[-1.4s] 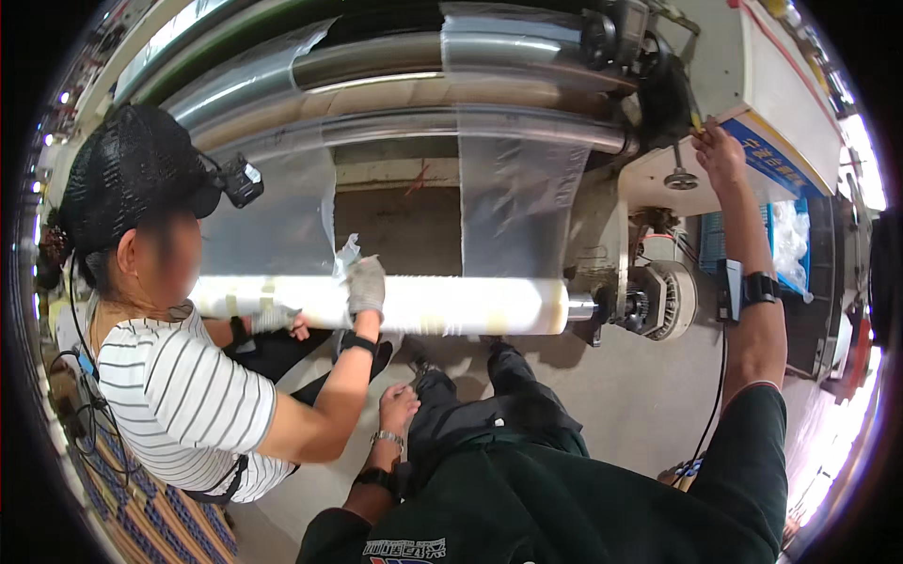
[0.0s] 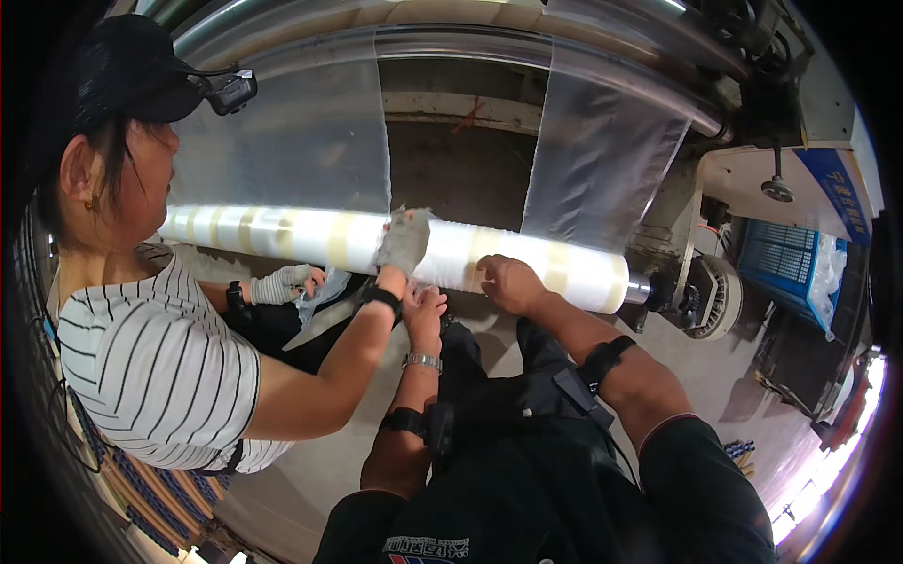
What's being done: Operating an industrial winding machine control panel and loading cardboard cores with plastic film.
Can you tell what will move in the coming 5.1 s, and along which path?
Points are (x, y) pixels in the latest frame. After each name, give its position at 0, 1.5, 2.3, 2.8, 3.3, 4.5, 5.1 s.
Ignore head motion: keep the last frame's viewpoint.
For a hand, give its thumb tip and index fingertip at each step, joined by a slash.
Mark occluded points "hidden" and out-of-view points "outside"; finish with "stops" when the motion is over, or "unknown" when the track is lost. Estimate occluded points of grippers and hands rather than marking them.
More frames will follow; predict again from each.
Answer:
white plastic film roll with yellow bands: (409, 247) (416, 247) (408, 251) (436, 255) stops
left hand: (435, 290)/(418, 282) (361, 333)/(357, 333) (365, 334)/(372, 321) (437, 341)/(432, 331) (447, 352)/(439, 342) (447, 380)/(431, 370) (465, 344)/(447, 335)
right hand: (488, 285)/(485, 270) (475, 276)/(467, 244) (449, 248)/(449, 224) (536, 335)/(534, 324) (566, 339)/(564, 328) (632, 363)/(627, 351) (632, 363)/(627, 349)

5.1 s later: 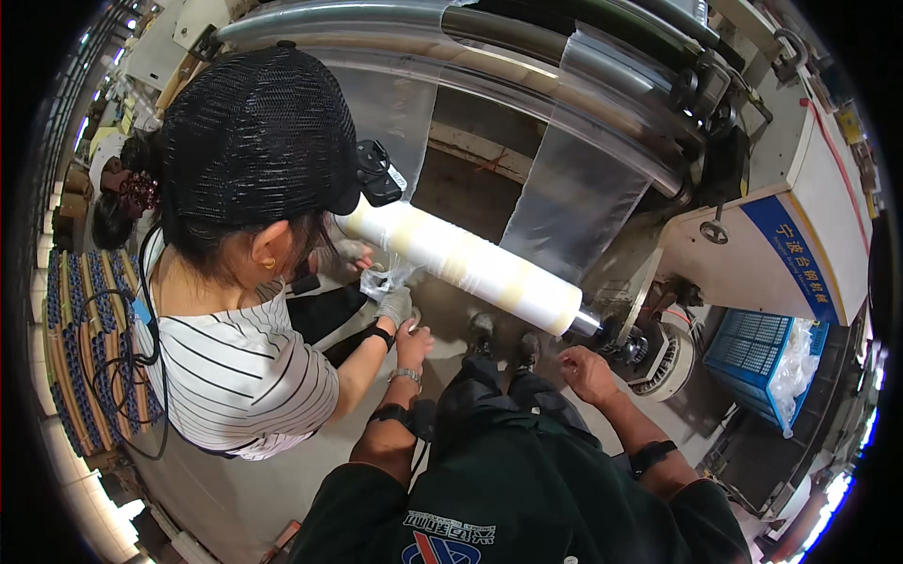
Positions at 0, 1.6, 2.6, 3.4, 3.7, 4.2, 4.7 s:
white plastic film roll with yellow bands: (430, 245) (430, 245) (471, 251) (435, 250) (428, 244) (433, 243) (444, 249)
crumpled strip of clear plastic film: (381, 282) (381, 282) (381, 282) (381, 282) (412, 251) (391, 239) (391, 239)
left hand: (427, 329)/(415, 320) (413, 345)/(402, 337) (423, 295)/(423, 289) (374, 290)/(377, 290) (375, 275)/(375, 272) (423, 299)/(421, 294) (423, 303)/(418, 299)
right hand: (566, 372)/(564, 360) (541, 365)/(535, 354) (458, 270)/(456, 254) (469, 298)/(467, 287) (475, 294)/(474, 283) (482, 304)/(479, 293) (483, 308)/(478, 294)

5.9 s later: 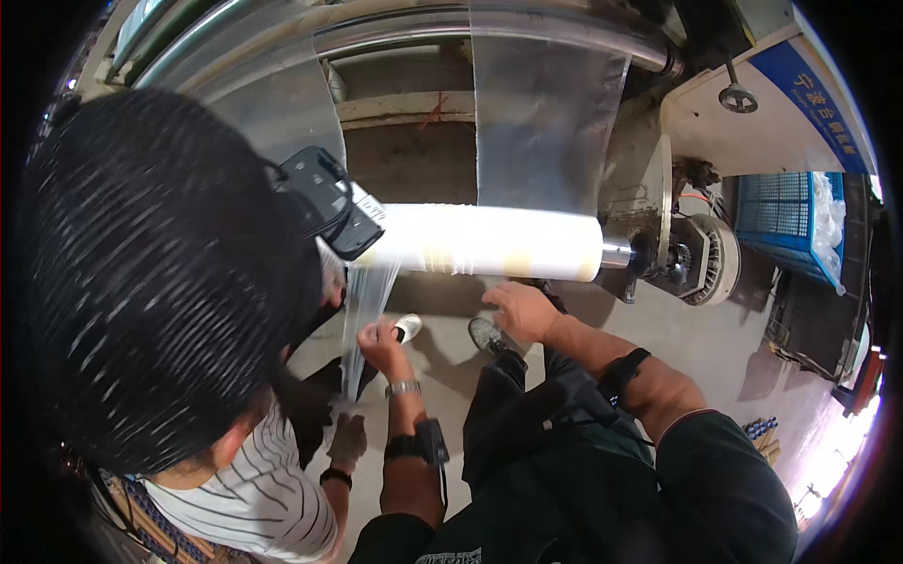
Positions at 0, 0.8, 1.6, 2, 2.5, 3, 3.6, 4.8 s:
white plastic film roll with yellow bands: (416, 237) (400, 236) (430, 233) (435, 237) (457, 238) (447, 248) stops
crumpled strip of clear plastic film: (364, 317) (353, 360) stops
left hand: (386, 321)/(374, 319) (460, 345)/(455, 334) (411, 311)/(399, 312) (398, 310)/(393, 306) (378, 300)/(371, 289) (423, 290)/(413, 285) (448, 381)/(441, 371) (469, 399)/(461, 387)
right hand: (501, 315)/(492, 299) (509, 296)/(498, 280) (501, 284)/(492, 270) (505, 285)/(496, 269) (486, 290)/(472, 275) (503, 319)/(493, 305) (544, 349)/(537, 335) (647, 370)/(644, 355)

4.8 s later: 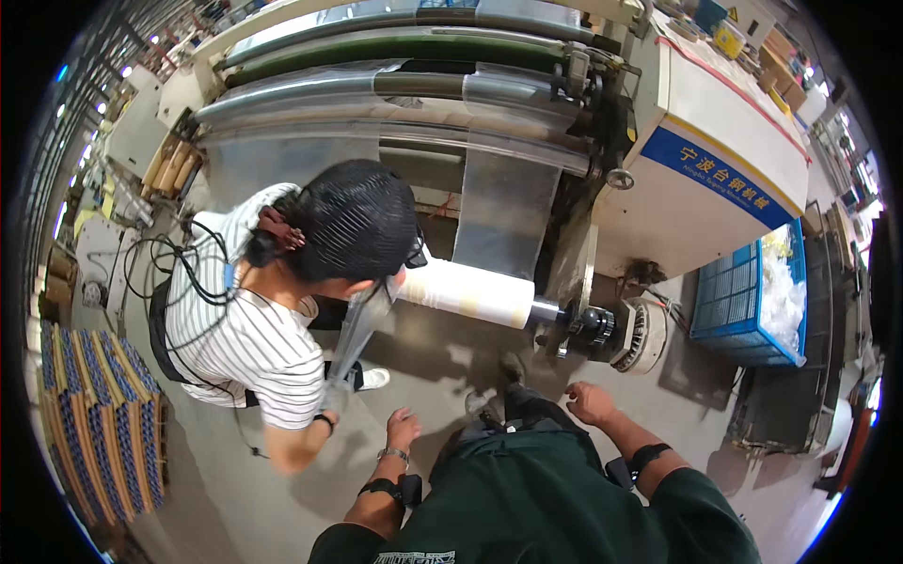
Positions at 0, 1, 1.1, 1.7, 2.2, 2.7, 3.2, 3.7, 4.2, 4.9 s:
left hand: (415, 416)/(411, 409) (459, 417)/(450, 409) (453, 425)/(444, 418) (445, 425)/(440, 417) (431, 432)/(426, 425) (412, 397)/(406, 388) (411, 382)/(403, 378) (409, 352)/(398, 348) (405, 336)/(398, 337) (391, 313)/(392, 311)
right hand: (569, 405)/(569, 395) (602, 397)/(600, 386) (600, 399)/(598, 387) (585, 402)/(584, 390) (570, 407)/(569, 394) (563, 400)/(561, 387) (552, 363)/(549, 353) (529, 325)/(524, 317) (520, 320)/(516, 312) (520, 321)/(520, 317)

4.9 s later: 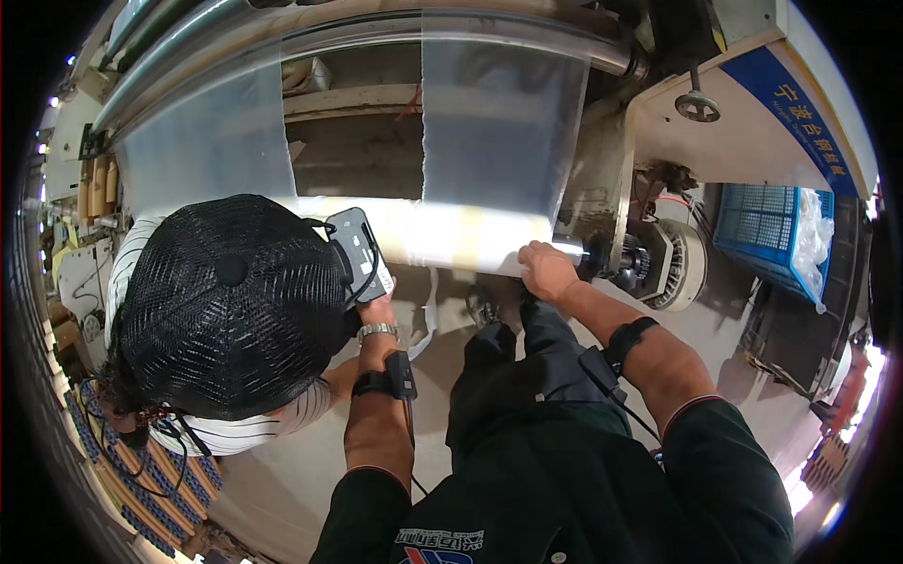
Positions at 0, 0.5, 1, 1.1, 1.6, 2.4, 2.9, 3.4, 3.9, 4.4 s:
white plastic film roll with yellow bands: (395, 231) (385, 238) (416, 233) (416, 233) (409, 233) (382, 234) (394, 234) stops
crumpled strip of clear plastic film: (344, 357) (344, 357) hidden hidden hidden (348, 163) (336, 320) stops
left hand: (362, 276)/(364, 265) (337, 295)/(336, 290) (437, 346)/(425, 333) (428, 342)/(416, 329) (415, 283)/(397, 275) (369, 203)/(348, 186) (399, 283)/(393, 279) (383, 285)/(394, 281) (351, 334)/(347, 326) (388, 322)/(376, 319)
right hand: (527, 271)/(526, 263) (517, 271)/(514, 261) (558, 329)/(554, 316) (567, 336)/(563, 322) (527, 299)/(524, 283) (520, 289)/(516, 276) (499, 312)/(492, 295) (450, 308)/(448, 288) (512, 338)/(502, 318) (539, 320)/(527, 301)

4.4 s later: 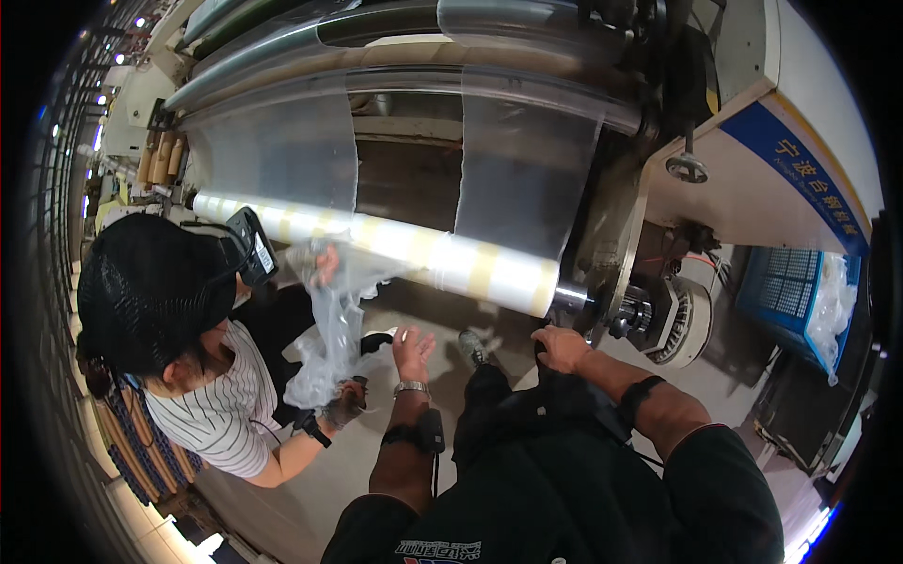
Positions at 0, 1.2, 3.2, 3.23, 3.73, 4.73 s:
white plastic film roll with yellow bands: (381, 244) (381, 244) (389, 243) (388, 243) (389, 246) (399, 259)
left hand: (410, 330)/(401, 326) (435, 294)/(427, 287) (444, 361)/(437, 353) (442, 361)/(435, 353) (445, 361)/(439, 354) (421, 388)/(417, 379)
right hand: (542, 355)/(536, 336) (516, 337)/(511, 319) (536, 338)/(531, 316) (537, 339)/(532, 317) (535, 336)/(527, 315) (506, 376)/(500, 353)

